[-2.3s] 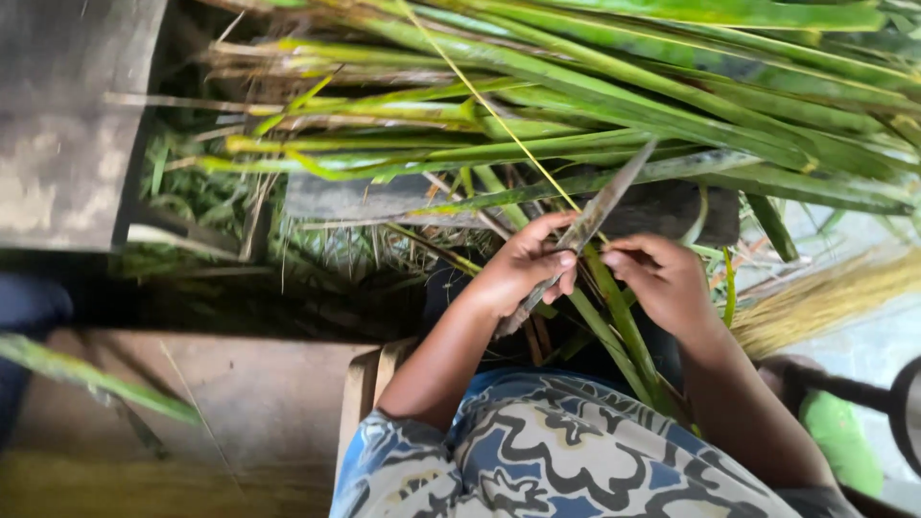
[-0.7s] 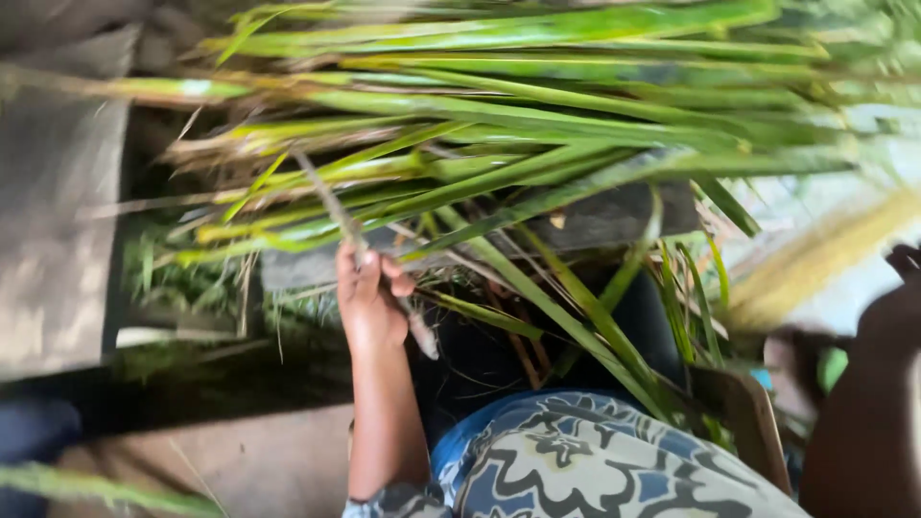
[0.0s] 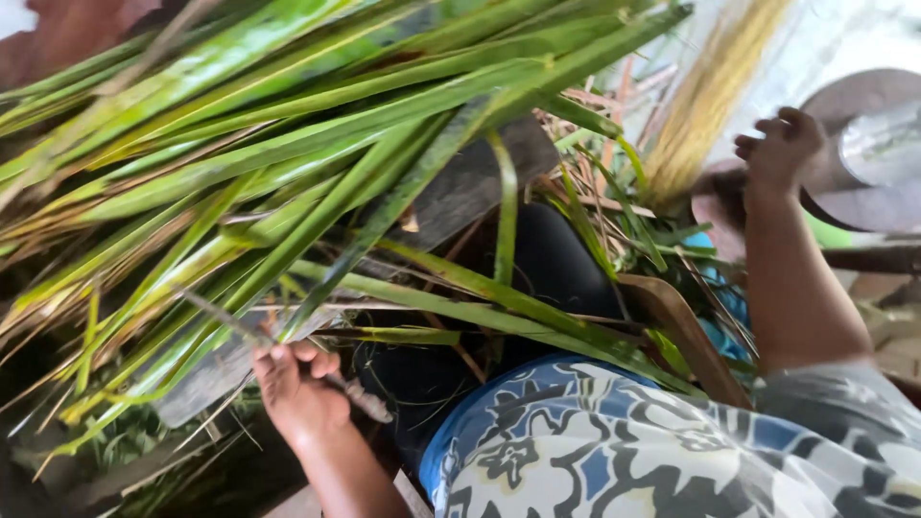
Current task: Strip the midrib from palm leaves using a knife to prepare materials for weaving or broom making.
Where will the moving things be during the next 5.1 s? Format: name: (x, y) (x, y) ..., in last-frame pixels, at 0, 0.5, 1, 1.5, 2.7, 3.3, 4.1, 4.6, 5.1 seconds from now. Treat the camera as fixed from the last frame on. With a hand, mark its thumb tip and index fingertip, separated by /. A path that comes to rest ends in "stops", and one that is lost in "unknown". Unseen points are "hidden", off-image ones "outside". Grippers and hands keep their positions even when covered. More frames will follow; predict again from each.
knife: (281, 353) (296, 340) (295, 375) (269, 409) (273, 416) (297, 401) outside (409, 358) (380, 361)
green palm leaf with midrib: (309, 141) (309, 141) (309, 141) (309, 141) (315, 158) (314, 148) (229, 163) (194, 226) (174, 217)
left hand: (275, 348)/(272, 347) (296, 335)/(284, 321) (288, 363)/(276, 351) (267, 406)/(257, 397) (265, 406)/(270, 410) (291, 396)/(291, 392) outside (405, 365)/(398, 309) (379, 374)/(377, 322)
right hand: (777, 129)/(778, 109) (700, 153)/(703, 152) (672, 175)/(674, 174) (732, 44)/(718, 76) (518, 165)/(547, 141) (463, 232)/(457, 220) (435, 271)/(431, 282) (435, 300)/(423, 304) (415, 318)/(401, 303)

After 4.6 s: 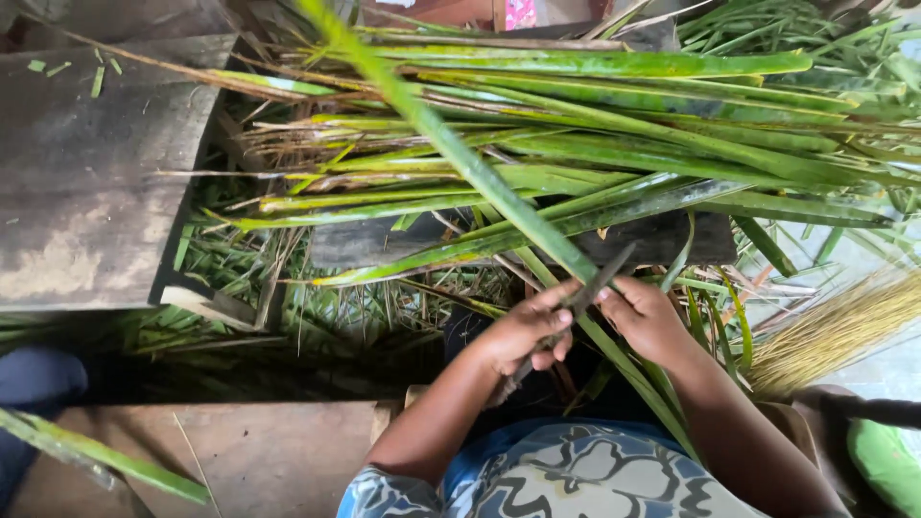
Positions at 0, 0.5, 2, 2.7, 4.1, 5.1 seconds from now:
knife: (566, 317) (569, 290) (577, 292) (525, 287) (521, 266) (550, 322)
green palm leaf with midrib: (453, 151) (467, 132) (498, 189) (510, 212) (477, 184) (489, 241)
left hand: (568, 315)/(578, 278) (570, 295)/(584, 263) (563, 296)/(571, 274) (528, 272)/(536, 253) (519, 269)/(521, 247) (555, 307)/(558, 293)
right hand: (603, 292)/(589, 292) (599, 285)/(593, 270) (589, 287)/(596, 301) (596, 322)/(594, 313) (600, 315)/(587, 305) (603, 336)/(609, 304)

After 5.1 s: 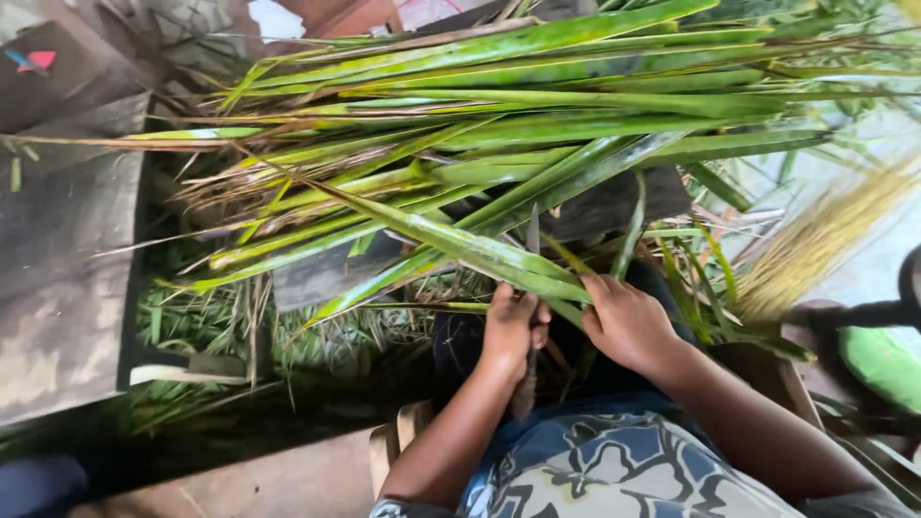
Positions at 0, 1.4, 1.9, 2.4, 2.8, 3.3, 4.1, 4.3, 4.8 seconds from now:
knife: (530, 309) (449, 274) (349, 285) (374, 259) (417, 253) (550, 282) (493, 271) (477, 265) (420, 253)
green palm leaf with midrib: (453, 242) (549, 275) (671, 193) (792, 111) (609, 164) (439, 203) (454, 207) (455, 218) (471, 245)
left hand: (531, 294)/(531, 278) (450, 265)/(441, 237) (336, 266)/(318, 246) (374, 253)/(356, 228) (427, 260)/(413, 222) (537, 306)/(539, 256) (492, 282)/(487, 235) (475, 277)/(469, 231) (423, 263)/(409, 221)
right hand: (584, 311)/(582, 278) (708, 325)/(731, 303) unknown

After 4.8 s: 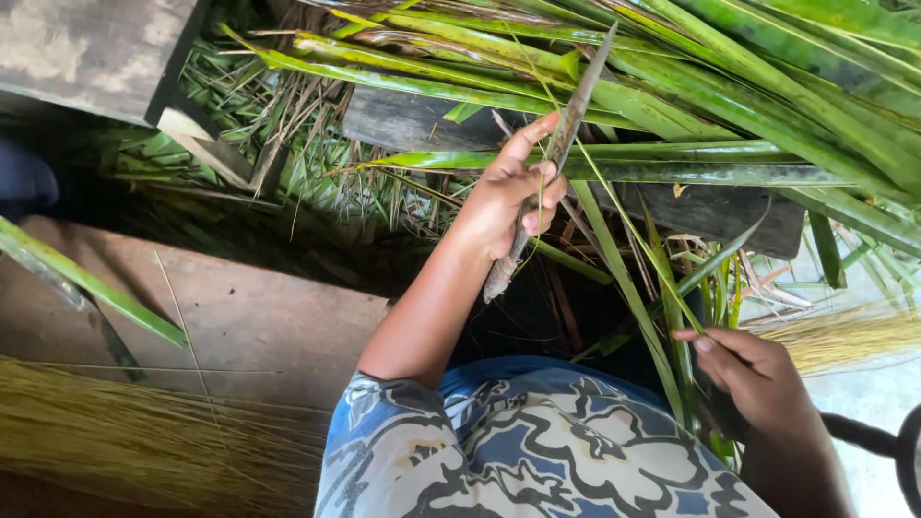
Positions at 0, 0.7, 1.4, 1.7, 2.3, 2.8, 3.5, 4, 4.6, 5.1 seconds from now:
knife: (553, 158) (467, 120) (567, 175) (658, 262) (667, 271) (633, 236) (606, 204) (586, 179) (527, 147) (478, 136)
green palm leaf with midrib: (602, 180) (636, 221) (753, 190) (595, 126) (641, 136) (631, 141) (624, 184) (619, 185) (625, 197) (645, 218)
left hand: (552, 171)/(561, 117) (473, 122)/(464, 69) (565, 191)/(576, 126) (638, 276)/(674, 218) (646, 283)/(686, 235) (624, 245)/(648, 199) (600, 214)/(618, 166) (583, 192)/(595, 141) (527, 153)/(530, 101) (479, 133)/(473, 84)
right hand: (700, 347)/(677, 333) (796, 383)/(770, 369) (761, 279)/(757, 247) (689, 257)/(679, 246) (693, 259)/(681, 276) (669, 269)/(667, 257) (692, 351)/(689, 342) (716, 378)/(715, 366) (786, 366)/(779, 350) (845, 381)/(832, 366)

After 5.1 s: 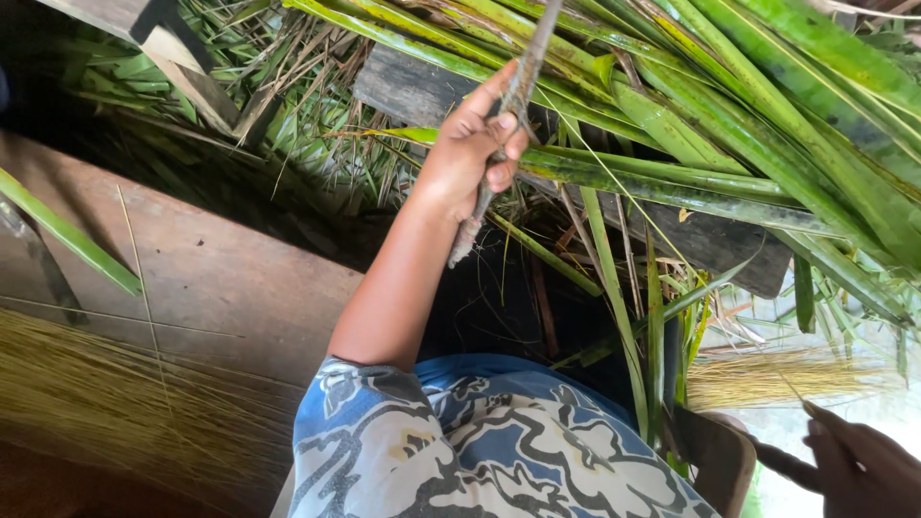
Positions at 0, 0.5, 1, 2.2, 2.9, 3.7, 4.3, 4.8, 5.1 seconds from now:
knife: (509, 122) (461, 112) (653, 281) (609, 205) (528, 137) (645, 255) (634, 258) (650, 282) (640, 261)
green palm leaf with midrib: (662, 237) (666, 192) (671, 149) (637, 197) (644, 252) (646, 116) (627, 114) (616, 127) (642, 134)
left hand: (513, 120)/(513, 66) (467, 90)/(459, 38) (642, 287)/(680, 238) (606, 219)/(630, 166) (535, 151)/(537, 85) (626, 265)/(662, 213) (626, 266)/(657, 219) (621, 288)/(666, 253) (614, 271)/(655, 233)
right hand: (816, 423)/(806, 407) (868, 433)/(870, 425) (687, 318)/(687, 295) (700, 395)/(691, 368) (785, 437)/(786, 419) (658, 267)/(664, 252) (666, 259)/(671, 251) (677, 277)/(661, 268) (660, 267)/(648, 261)

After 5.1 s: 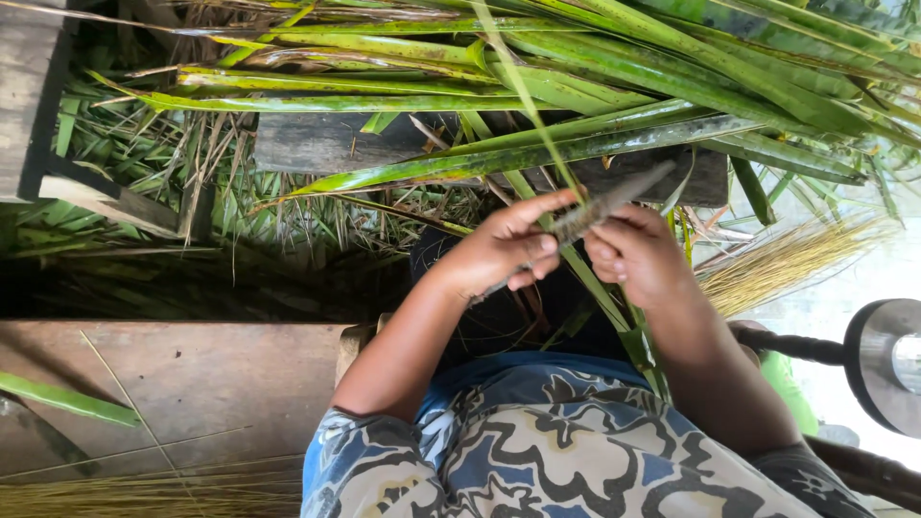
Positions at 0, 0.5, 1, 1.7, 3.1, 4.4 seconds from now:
knife: (573, 227) (525, 204) (484, 179) (587, 257) (565, 233) (545, 221)
green palm leaf with midrib: (530, 108) (506, 117) (499, 108) (554, 126) (577, 116) (548, 156)
left hand: (553, 245)/(577, 196) (523, 209)/(535, 165) (486, 177)/(490, 133) (568, 270)/(599, 227) (557, 242)/(574, 184) (544, 230)/(554, 170)
right hand: (598, 223)/(585, 221) (585, 236)/(572, 242) (595, 252)/(585, 244) (610, 251)/(595, 246) (627, 279)/(611, 246) (664, 306)/(650, 291)

